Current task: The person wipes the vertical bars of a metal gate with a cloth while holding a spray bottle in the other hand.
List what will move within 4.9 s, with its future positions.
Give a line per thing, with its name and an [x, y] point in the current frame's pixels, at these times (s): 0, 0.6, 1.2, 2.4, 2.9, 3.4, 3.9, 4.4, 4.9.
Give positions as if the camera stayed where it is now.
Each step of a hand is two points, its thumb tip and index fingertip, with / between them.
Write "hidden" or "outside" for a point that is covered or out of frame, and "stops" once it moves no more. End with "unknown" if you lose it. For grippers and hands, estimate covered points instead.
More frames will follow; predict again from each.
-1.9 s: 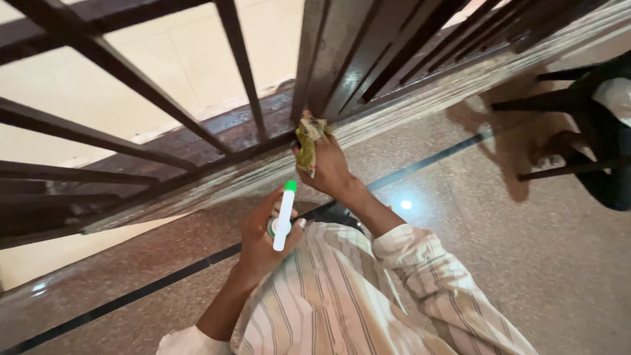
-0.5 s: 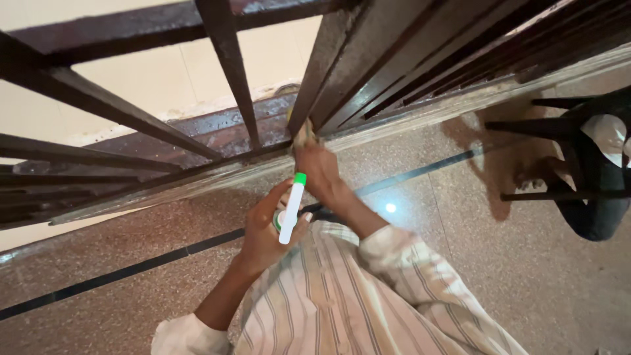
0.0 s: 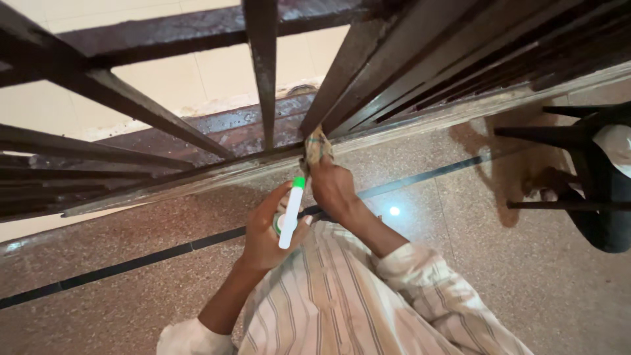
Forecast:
spray bottle with white and green trigger head: [289, 217] [299, 218] [298, 216] [277, 212] [282, 207] [288, 212] stops
multicolored patterned cloth: [317, 149] [311, 131] [301, 117] [315, 146] [320, 143] [315, 146] [319, 147] [315, 145] [314, 144]
left hand: [308, 219]/[292, 182] [313, 221]/[299, 184] [314, 222]/[302, 184] [296, 216]/[280, 177] [299, 211]/[281, 175] [301, 216]/[285, 175] [298, 222]/[280, 183] [299, 219]/[281, 182] [302, 222]/[285, 184]
right hand: [313, 172]/[312, 151] [307, 154]/[307, 149] [304, 144]/[303, 142] [317, 173]/[309, 152] [321, 170]/[316, 150] [314, 172]/[311, 150] [314, 171]/[315, 142] [314, 174]/[315, 159] [314, 170]/[311, 155]

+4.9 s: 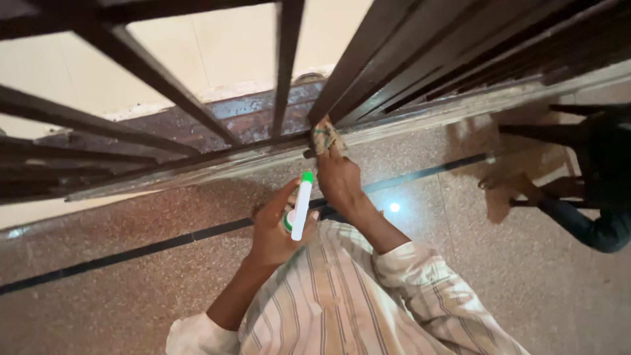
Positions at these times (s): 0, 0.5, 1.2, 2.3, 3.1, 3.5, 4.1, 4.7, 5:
spray bottle with white and green trigger head: [300, 210] [306, 207] [320, 169] [310, 198] [306, 197] [307, 200] [298, 203] [294, 212] [319, 208]
multicolored patterned cloth: [325, 138] [335, 140] [334, 127] [327, 129] [319, 128] [309, 100] [327, 157] [312, 136] [277, 142]
left hand: [316, 216]/[300, 178] [321, 212]/[304, 173] [328, 187]/[298, 127] [319, 209]/[308, 168] [317, 210]/[307, 170] [317, 215]/[306, 172] [310, 211]/[296, 172] [309, 217]/[293, 177] [332, 215]/[321, 171]
right hand: [325, 164]/[323, 149] [333, 166]/[327, 142] [326, 155]/[325, 137] [320, 149]/[322, 128] [314, 154]/[313, 133] [317, 136]/[314, 118] [322, 180]/[320, 163] [300, 157]/[302, 148] [271, 165]/[265, 149]

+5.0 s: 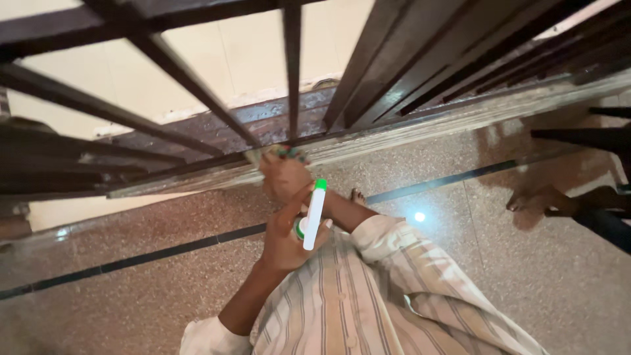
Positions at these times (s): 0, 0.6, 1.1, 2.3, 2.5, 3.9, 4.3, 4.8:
spray bottle with white and green trigger head: [313, 219] [314, 223] [308, 231] [292, 230] [286, 229] [300, 182] [286, 193] [269, 219]
multicolored patterned cloth: [276, 155] [255, 141] [275, 125] [297, 119] [301, 135] [349, 172] [340, 171] [298, 135]
left hand: [327, 225]/[312, 183] [324, 229]/[310, 186] [319, 237]/[304, 194] [306, 235]/[292, 193] [301, 231]/[284, 190] [314, 183]/[298, 160] [301, 196]/[281, 172] [288, 220]/[267, 193]
right hand: [271, 178]/[264, 162] [267, 170]/[266, 160] [279, 162]/[279, 155] [298, 146]/[292, 133] [310, 163]/[298, 141] [355, 192]/[345, 177] [342, 190]/[332, 174] [303, 166]/[298, 152]

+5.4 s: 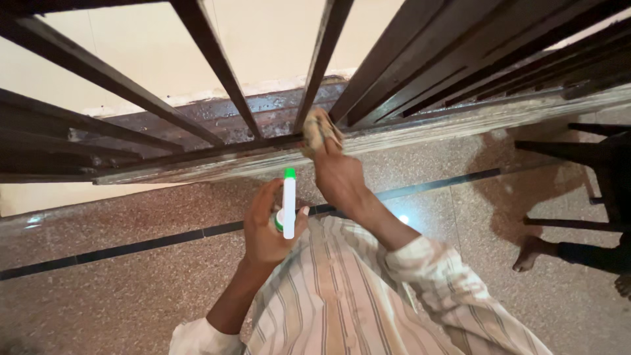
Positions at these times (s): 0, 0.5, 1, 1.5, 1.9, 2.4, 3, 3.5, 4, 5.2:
spray bottle with white and green trigger head: [287, 208] [288, 207] [276, 204] [293, 200] [297, 194] [290, 195] [293, 199] [283, 205] [284, 209] [275, 212]
multicolored patterned cloth: [320, 131] [299, 129] [311, 134] [312, 114] [309, 109] [358, 188] [345, 124] [326, 122] [308, 100] [284, 139]
left hand: [304, 210]/[282, 179] [304, 210]/[284, 178] [297, 205]/[275, 176] [308, 203]/[288, 170] [312, 200]/[293, 167] [306, 199]/[286, 167] [307, 206]/[289, 172] [300, 208]/[279, 177] [300, 211]/[281, 178] [293, 214]/[271, 183]
right hand: [322, 166]/[318, 152] [302, 163]/[295, 150] [311, 161]/[302, 142] [315, 145]/[308, 136] [314, 140]/[309, 122] [361, 181]/[351, 177] [334, 150]/[339, 133] [328, 145]/[323, 142] [296, 148]/[305, 138] [285, 166]/[278, 144]

